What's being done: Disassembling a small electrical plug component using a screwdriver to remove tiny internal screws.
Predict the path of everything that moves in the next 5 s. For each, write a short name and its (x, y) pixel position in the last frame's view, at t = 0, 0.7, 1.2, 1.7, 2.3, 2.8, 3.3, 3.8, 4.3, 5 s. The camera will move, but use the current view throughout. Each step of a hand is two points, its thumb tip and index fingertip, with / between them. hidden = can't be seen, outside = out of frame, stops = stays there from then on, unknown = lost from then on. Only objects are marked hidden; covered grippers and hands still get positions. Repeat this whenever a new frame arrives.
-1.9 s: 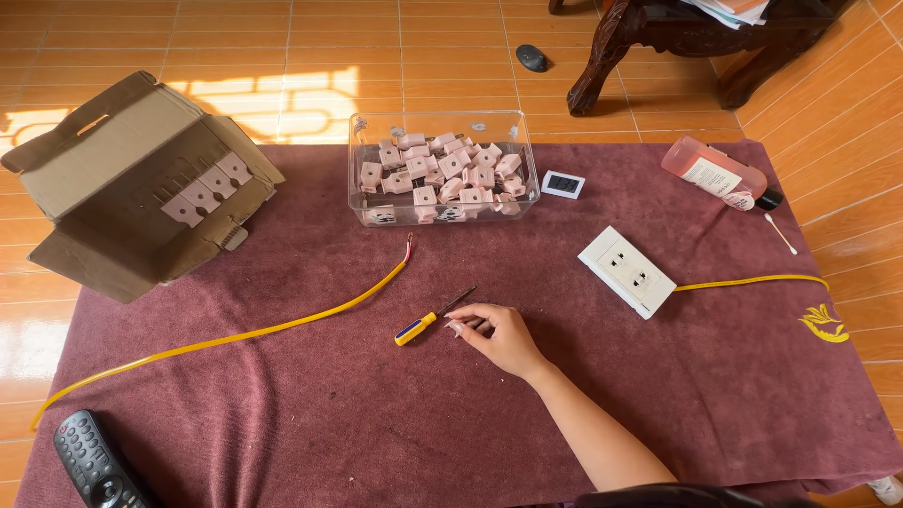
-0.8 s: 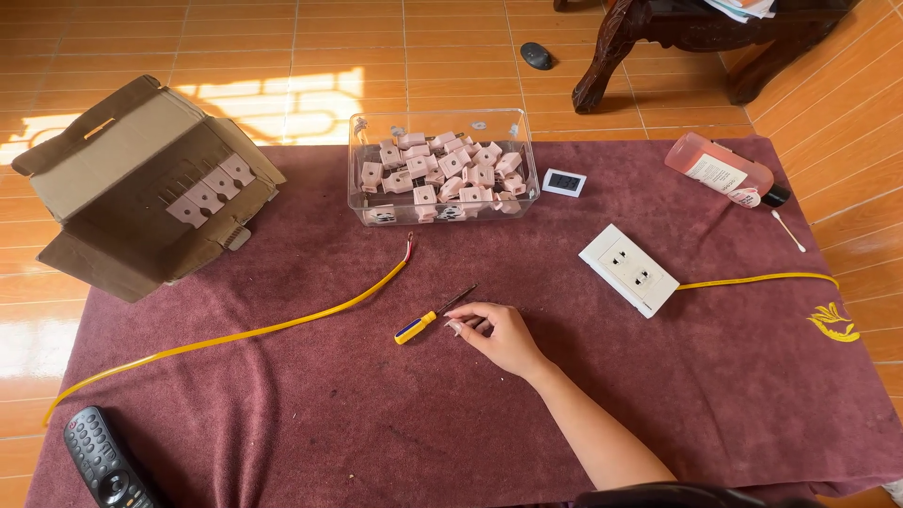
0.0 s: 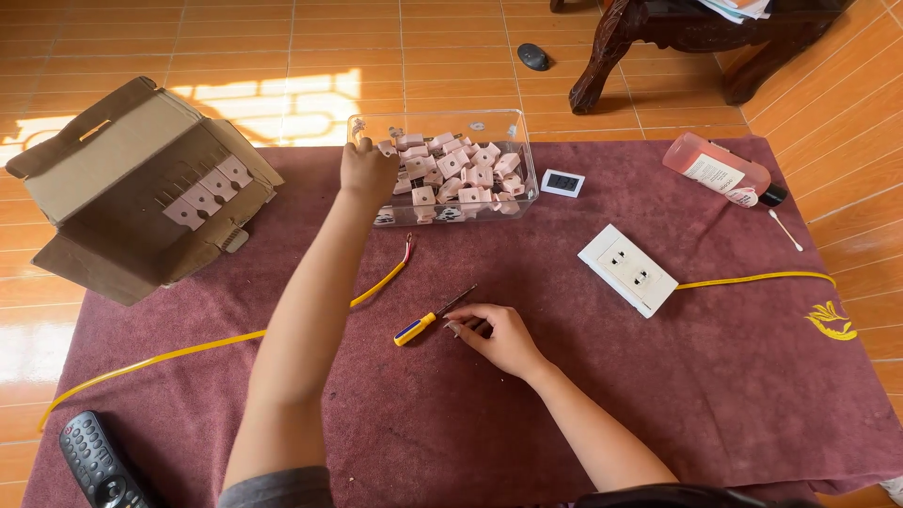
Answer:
yellow-handled screwdriver: (427, 320) (427, 320) (430, 320) (427, 272) (441, 294) (434, 310) (436, 306) (433, 299) stops
pink plug housing: (409, 236) (446, 286) (486, 285) (500, 279) (501, 271) (499, 281) stops
left hand: (381, 168)/(385, 168) (439, 309)/(434, 252) (428, 333)/(436, 294) (429, 279)/(434, 272) (433, 302)/(440, 289) (419, 288)/(434, 312) (428, 296)/(434, 307) (435, 304)/(436, 288) (426, 297)/(433, 298) (436, 306)/(438, 289)
right hand: (454, 326)/(449, 317) (491, 287)/(454, 292) (499, 283)/(487, 275) (508, 277)/(497, 266) (516, 274)/(504, 261) (503, 290)/(506, 272) stops

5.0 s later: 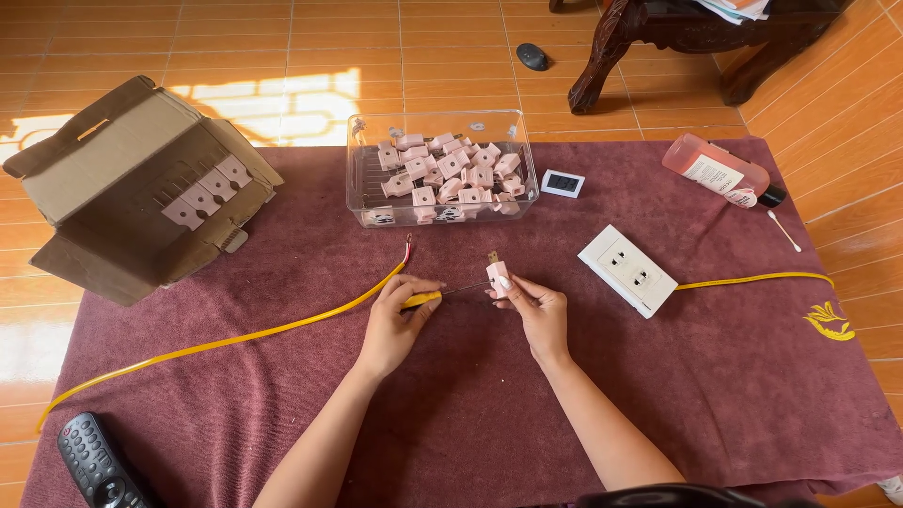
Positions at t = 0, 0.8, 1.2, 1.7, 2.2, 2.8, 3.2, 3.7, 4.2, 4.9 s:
left hand: (437, 304)/(439, 287) (440, 306)/(437, 291) (434, 297)/(437, 296) (427, 292)/(434, 299) (419, 288)/(429, 300) (431, 301)/(432, 310) (428, 301)/(427, 307) (426, 300)/(424, 310) stops
right hand: (505, 283)/(505, 273) (505, 281)/(506, 271) (501, 282)/(503, 272) (502, 283)/(503, 270) (493, 297)/(497, 264) (486, 306)/(507, 274) (484, 306)/(496, 273) (490, 302)/(497, 275) (505, 285)/(500, 277) (515, 278)/(508, 289)

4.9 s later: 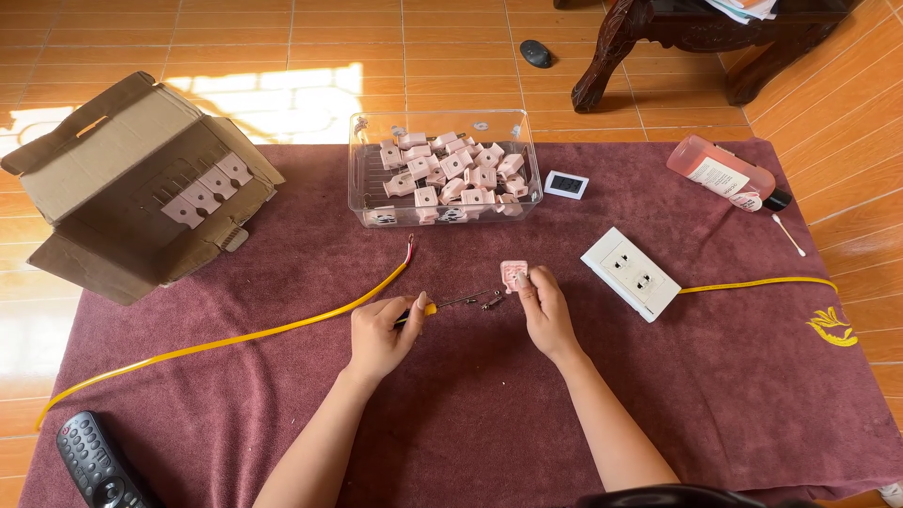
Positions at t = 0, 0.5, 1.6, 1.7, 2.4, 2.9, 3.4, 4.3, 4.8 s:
pink plug housing: (514, 275) (551, 256) (557, 250) (558, 247) (561, 230) stops
left hand: (423, 300)/(422, 310) (424, 300)/(422, 309) (431, 306)/(429, 313) (431, 306)/(429, 312) (433, 307)/(430, 314) (433, 307)/(430, 314) (435, 308)/(433, 310) (445, 313)/(449, 305) (437, 306)/(444, 304)
right hand: (518, 279)/(511, 289) (559, 260)/(542, 261) (560, 256)/(566, 252) (562, 258)/(572, 246) (545, 275)/(538, 265) (516, 296)/(513, 271) (519, 282)/(511, 273) (516, 288)/(510, 284) (508, 292)/(507, 290)

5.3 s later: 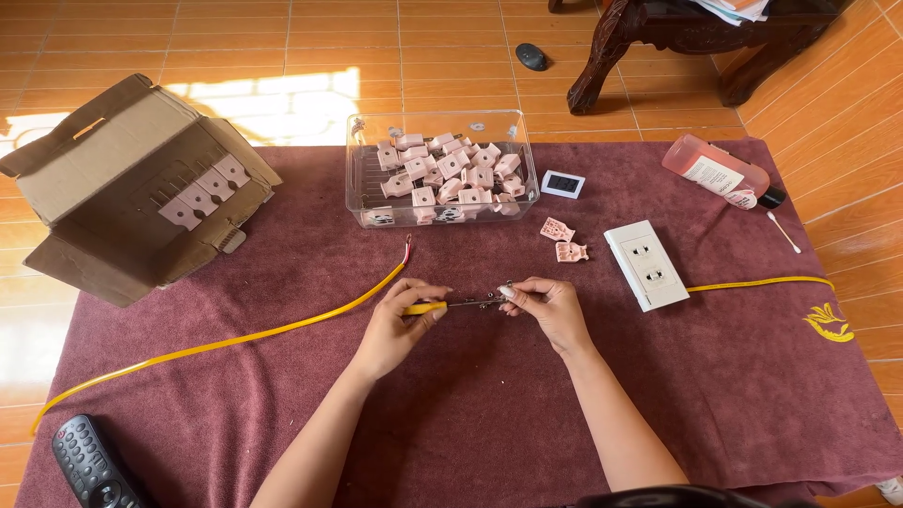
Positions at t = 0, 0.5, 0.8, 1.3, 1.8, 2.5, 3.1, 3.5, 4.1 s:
metal plug prong: (505, 292) (506, 292) (506, 292) (525, 282) stops
metal plug prong: (487, 303) (487, 303) (487, 303) (487, 303) (490, 303) (492, 313) (508, 292) stops
left hand: (444, 311)/(446, 298) (435, 302)/(441, 307) (443, 309)/(445, 300) (417, 286)/(427, 306) (417, 287)/(427, 306) (418, 287)/(428, 304) (440, 307)/(438, 296) (442, 313)/(445, 299) (442, 312)/(446, 298)
right hand: (507, 291)/(505, 291) (507, 291)/(505, 291) (507, 292)/(505, 290) (525, 284)/(529, 282) (501, 309)/(499, 299) (500, 322)/(492, 316) (517, 284)/(513, 281) (512, 289)/(508, 286) (510, 288)/(507, 286)

